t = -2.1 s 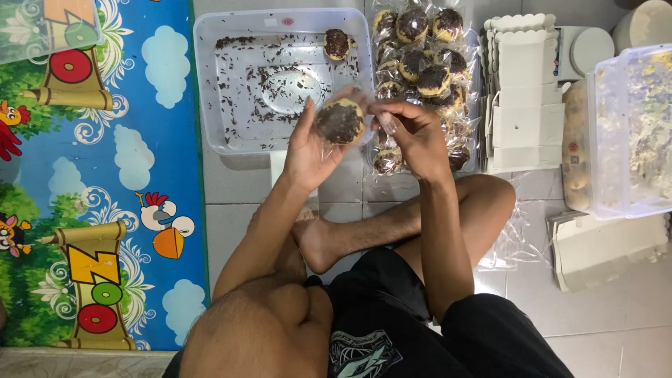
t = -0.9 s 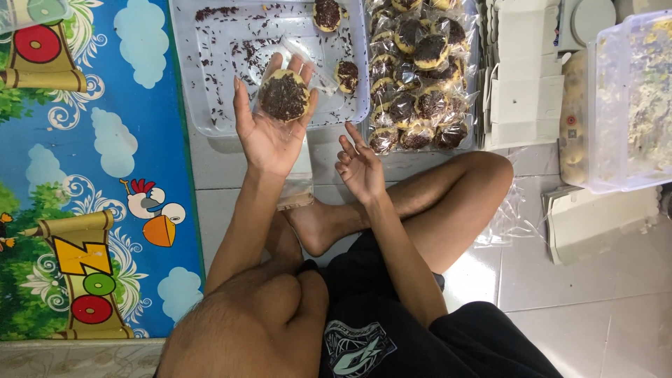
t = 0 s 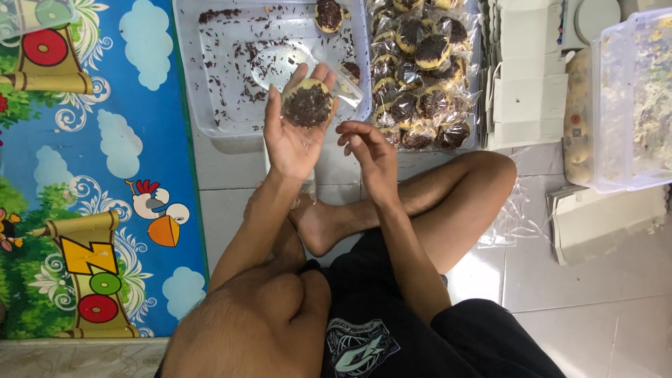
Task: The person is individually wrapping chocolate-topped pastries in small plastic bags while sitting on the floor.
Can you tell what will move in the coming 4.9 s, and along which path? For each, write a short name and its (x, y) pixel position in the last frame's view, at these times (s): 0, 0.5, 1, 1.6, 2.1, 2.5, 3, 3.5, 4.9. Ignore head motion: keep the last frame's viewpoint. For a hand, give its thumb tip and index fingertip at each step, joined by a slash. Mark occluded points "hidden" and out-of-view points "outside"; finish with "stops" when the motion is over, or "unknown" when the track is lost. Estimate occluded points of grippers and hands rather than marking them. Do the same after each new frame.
chocolate-topped pastry in clear bag: (308, 104) (312, 106) (330, 109) (335, 113) (340, 111) (351, 110) (341, 112) (364, 123) (358, 141)
left hand: (272, 92)/(306, 68) (281, 99)/(308, 73) (293, 83)/(318, 81) (301, 96)/(312, 96) (295, 89)/(304, 88) (312, 82)/(324, 72) (324, 89)/(328, 80) (356, 114)/(361, 105) (358, 127)/(352, 116)
right hand: (352, 136)/(342, 127) (359, 112)/(355, 115) (372, 100)/(369, 103) (391, 113)/(387, 117) (398, 101)/(391, 103) (402, 90)/(392, 92) (375, 99)/(381, 92) (419, 106)/(427, 65) (363, 144)/(364, 132)

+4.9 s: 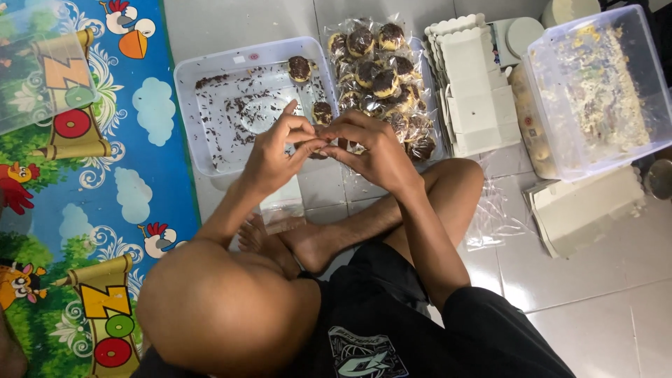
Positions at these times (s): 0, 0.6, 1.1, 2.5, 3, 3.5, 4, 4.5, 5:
chocolate-topped pastry in clear bag: (319, 150) (325, 123) (326, 111) (320, 113) (320, 112) (315, 115) (316, 112) (315, 111) (312, 97)
left hand: (321, 141)/(314, 132) (324, 116)/(330, 97) (324, 105)/(329, 87) (322, 103)/(326, 82) (323, 99)/(323, 81) (320, 93)/(324, 86) (320, 91)/(322, 83) (318, 98)/(326, 75) (310, 82)/(311, 47)
right hand: (321, 150)/(319, 140) (331, 124)/(335, 114) (340, 112)/(348, 109) (328, 114)/(329, 93) (333, 109)/(335, 104) (322, 111)/(325, 96) (329, 105)/(334, 94) (332, 106)/(333, 105) (395, 106)/(396, 107)

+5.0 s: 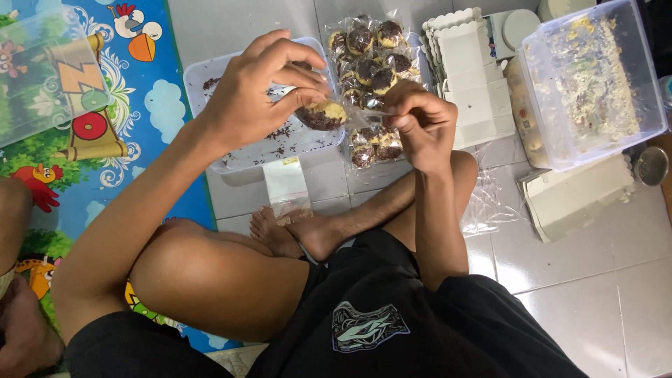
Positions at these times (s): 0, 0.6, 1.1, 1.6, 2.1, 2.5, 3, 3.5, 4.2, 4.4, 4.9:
chocolate-topped pastry in clear bag: (321, 112) (315, 102) (311, 95) (305, 94) (303, 99) (290, 103) (322, 152) (319, 168) (315, 169) (318, 172) (321, 177)
thin clear adhesive backing strip: (373, 112) (488, 142) (489, 200) hidden hidden hidden hidden hidden hidden hidden hidden
left hand: (319, 99)/(320, 71) (311, 78)/(300, 47) (309, 72)/(306, 59) (303, 75)/(290, 28) (300, 78)/(301, 67) (288, 81)/(287, 73) (309, 137)/(297, 121) (303, 155)/(293, 147) (301, 165)/(300, 165) (304, 170)/(302, 170) (307, 179)/(305, 184)
right hand: (393, 117)/(394, 118) (493, 131)/(493, 130) (486, 201)/(486, 193) (512, 198)/(530, 174) (524, 205)/(521, 187) (539, 190)/(546, 188) (342, 171)/(343, 139) (332, 161)/(331, 150) (331, 165)/(329, 163) (333, 168)/(331, 166) (334, 171)/(334, 177)

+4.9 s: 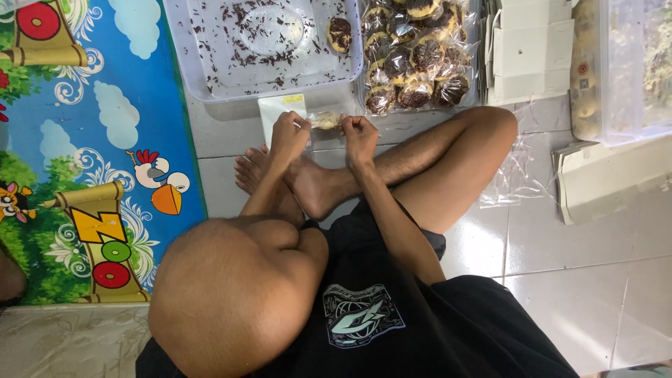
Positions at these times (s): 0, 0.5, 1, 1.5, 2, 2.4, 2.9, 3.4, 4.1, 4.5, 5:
chocolate-topped pastry in clear bag: (327, 122) (324, 126) (325, 132) (338, 123) (334, 129) (332, 113) (332, 115) (338, 104) outside stops
left hand: (309, 122)/(306, 128) (311, 137)/(306, 143) (316, 133)/(313, 125) (327, 101)/(332, 102) (336, 95)/(341, 102) (321, 78)/(333, 89) (317, 79)/(330, 87) (296, 68)/(311, 62) (298, 156)/(308, 142) (302, 158)/(309, 144) (281, 161)/(287, 152)
right hand: (343, 115)/(341, 123) (339, 131)/(340, 134) (343, 135)/(347, 129) (361, 115)/(330, 105) (372, 97)/(331, 105) (362, 122)/(343, 110) (360, 117)/(344, 107) (365, 103)/(354, 94) outside outside (317, 153)/(309, 128)

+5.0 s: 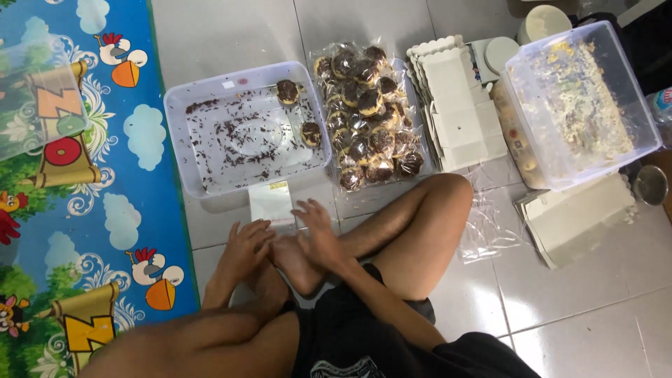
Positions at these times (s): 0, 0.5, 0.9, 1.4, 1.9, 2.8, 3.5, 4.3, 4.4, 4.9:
stack of small plastic bags: (271, 205) (286, 214) (285, 209) (289, 195) (273, 225) (269, 250) stops
left hand: (269, 244)/(274, 234) (280, 219)/(278, 216) (288, 214)/(280, 202) (277, 189)/(273, 192) (266, 233)/(271, 225) (293, 172)/(297, 167) (301, 178)/(304, 174) (304, 180)/(309, 170) (303, 178)/(307, 169) (319, 202)/(323, 190)
right hand: (300, 232)/(290, 210) (287, 223)/(281, 211) (299, 198)/(292, 197) (317, 169)/(309, 166) (323, 188)/(322, 183) (332, 165)/(328, 164) (330, 181)/(327, 165) (334, 179)/(335, 170) (330, 184)/(334, 170) (323, 190)/(320, 187)

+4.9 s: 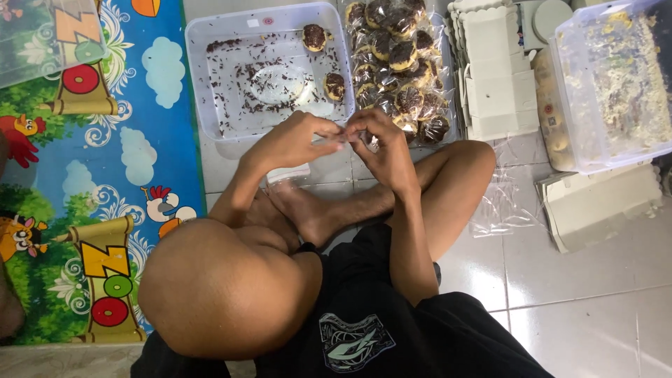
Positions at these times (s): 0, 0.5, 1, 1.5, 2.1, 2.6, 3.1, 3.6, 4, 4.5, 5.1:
single clear plastic bag: (338, 147) (333, 142) (337, 137) (335, 145) (331, 152) (325, 152) (329, 142) (336, 133) (334, 133) (329, 133) (321, 136)
left hand: (342, 147)/(347, 137) (337, 122)/(338, 112) (334, 129)/(339, 107) (336, 142)/(338, 111) (322, 134)/(348, 120) (330, 128)/(338, 131) (334, 153)/(338, 118) (329, 128)/(331, 115) (327, 135)/(335, 107) (315, 132)/(322, 101) (322, 127)/(320, 122)
right hand: (348, 135)/(345, 131) (342, 143)/(338, 148) (342, 136)/(343, 122) (346, 138)/(343, 135) (347, 138)/(352, 125) (347, 137)/(347, 132) (349, 129)/(352, 128) (344, 131)/(344, 118) (335, 140)/(330, 130) (343, 134)/(337, 122) (334, 156)/(325, 132)

